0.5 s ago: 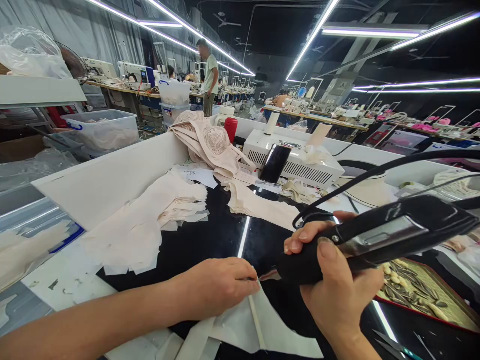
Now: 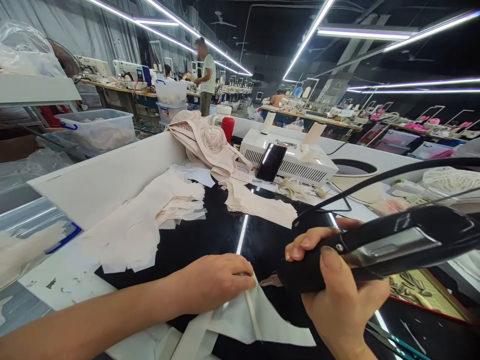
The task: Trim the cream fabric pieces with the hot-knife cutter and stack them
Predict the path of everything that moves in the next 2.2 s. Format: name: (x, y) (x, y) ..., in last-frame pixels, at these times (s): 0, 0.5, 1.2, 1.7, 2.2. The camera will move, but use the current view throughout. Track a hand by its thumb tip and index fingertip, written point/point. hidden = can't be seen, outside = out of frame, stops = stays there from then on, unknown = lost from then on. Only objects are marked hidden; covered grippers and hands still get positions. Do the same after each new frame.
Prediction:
black hot-knife cutter: (377, 249) (427, 266) (401, 262) outside outside
left hand: (244, 282)/(252, 289) (254, 296)/(256, 304) (250, 302)/(258, 309) (267, 318)/(275, 324) (270, 332)/(279, 331)
right hand: (316, 239)/(339, 224) (351, 252)/(373, 235) (329, 255)/(348, 234) (427, 318)/(436, 280) (451, 355)/(468, 315)

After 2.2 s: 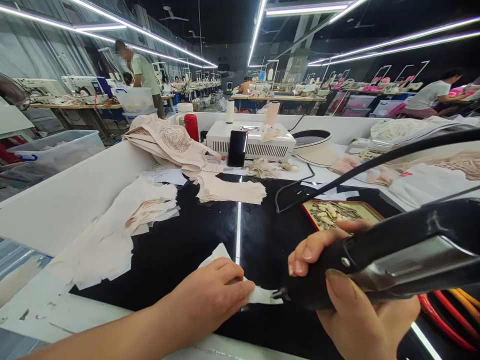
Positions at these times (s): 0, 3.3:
cream fabric piece: (229, 285) (232, 193)
left hand: (245, 297)/(252, 294) (219, 177)/(215, 175)
right hand: (324, 261)/(341, 231) (244, 178)/(246, 180)

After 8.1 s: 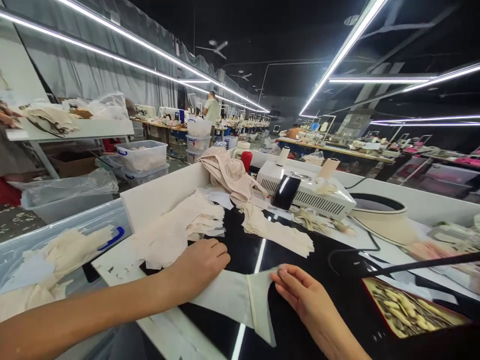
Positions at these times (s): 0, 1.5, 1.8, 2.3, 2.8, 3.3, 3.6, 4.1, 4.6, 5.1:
black hot-knife cutter: hidden (472, 330) (433, 342) (393, 328) (393, 335) stops
cream fabric piece: (234, 297) (237, 290) stops
left hand: (219, 265)/(224, 273) outside/(263, 353) (274, 345)/(268, 354) (271, 344)/(270, 354) (278, 341)/(275, 347) (275, 337)/(277, 351) (266, 336)/(273, 358) (265, 339)/outside (262, 342)/outside (264, 343)/outside
right hand: (277, 268)/(281, 270) (397, 296)/(466, 273) (375, 316)/(403, 282) (350, 317)/(371, 281) (350, 328)/(368, 287) (347, 328)/(367, 289) (351, 330)/(369, 291) (353, 329)/(370, 290) (353, 323)/(374, 290) (349, 324)/(368, 289)

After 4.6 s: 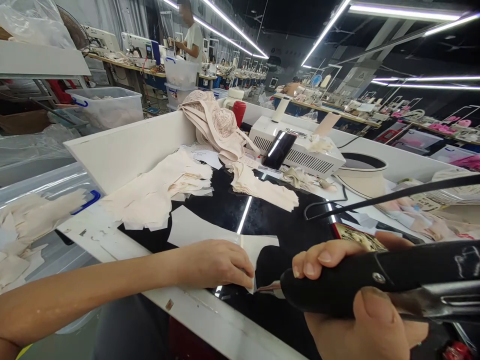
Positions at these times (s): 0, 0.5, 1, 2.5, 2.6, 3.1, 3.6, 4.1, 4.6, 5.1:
black hot-knife cutter: (401, 282) (399, 282) (400, 281) (393, 280) (394, 281) outside outside outside outside outside
cream fabric piece: (221, 240) (222, 241) (221, 240) (222, 242) (222, 242) (222, 264) (214, 254) stops
left hand: (246, 281)/(253, 294) (247, 281)/(256, 295) (245, 277)/(256, 297) (245, 279)/(258, 294) (243, 276)/(258, 290) (242, 311)/(257, 327) (279, 279)/(280, 284) (280, 280)/(270, 282) (286, 280)/(280, 285) (283, 280)/(272, 288)
right hand: (360, 275)/(381, 237) (355, 275)/(373, 237) (356, 275)/(373, 238) (343, 267)/(368, 236) (345, 269)/(369, 234) (421, 262)/(448, 236) (399, 253)/(426, 233) (403, 273)/(431, 247) (408, 273)/(432, 251) (412, 262)/(442, 242)

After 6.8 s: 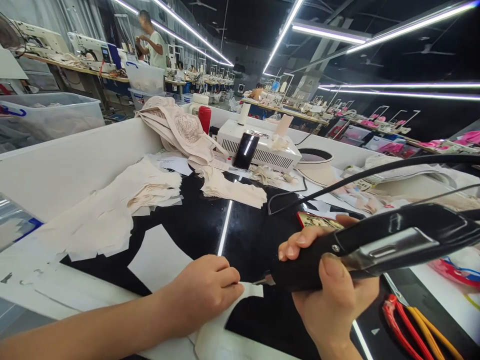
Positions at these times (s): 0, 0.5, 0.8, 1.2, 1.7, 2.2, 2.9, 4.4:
black hot-knife cutter: (371, 248) (372, 249) (373, 251) (373, 265) (382, 269) (393, 291) (391, 313) (336, 244)
cream fabric piece: (187, 280) (188, 278) (187, 278) (187, 279) (187, 280) (191, 280) (194, 287) (192, 283)
left hand: (231, 281)/(236, 294) (228, 279)/(231, 294) (229, 279)/(232, 293) (229, 280)/(236, 293) (230, 279)/(237, 293) (211, 288)/(227, 290) (232, 320)/(247, 304) (228, 320)/(240, 309)
right hand: (321, 245)/(339, 220) (319, 245)/(341, 221) (321, 245)/(341, 224) (317, 261)/(334, 230) (328, 263)/(349, 231) (334, 279)/(359, 251) (341, 297)/(366, 263) (285, 248)/(301, 219)

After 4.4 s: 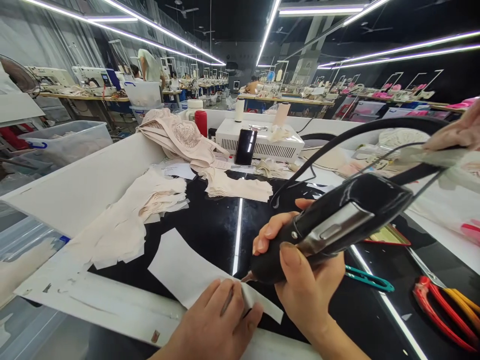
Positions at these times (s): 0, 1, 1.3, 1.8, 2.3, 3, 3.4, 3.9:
black hot-knife cutter: (331, 227) (331, 228) (342, 223) (410, 268) (391, 270) (375, 280) (370, 283) (360, 279)
left hand: (245, 314)/(256, 303) (250, 316)/(258, 302) (213, 285)/(233, 284) (198, 282)/(215, 276) (262, 318)/(264, 319) (248, 298)/(258, 302) (247, 299)/(256, 299) (242, 300)/(253, 302)
right hand: (282, 237)/(297, 207) (278, 235)/(295, 207) (290, 231)/(306, 201) (352, 274)/(355, 231) (337, 277)/(349, 235) (340, 279)/(352, 236) (337, 280)/(352, 239) (347, 294)/(350, 236)

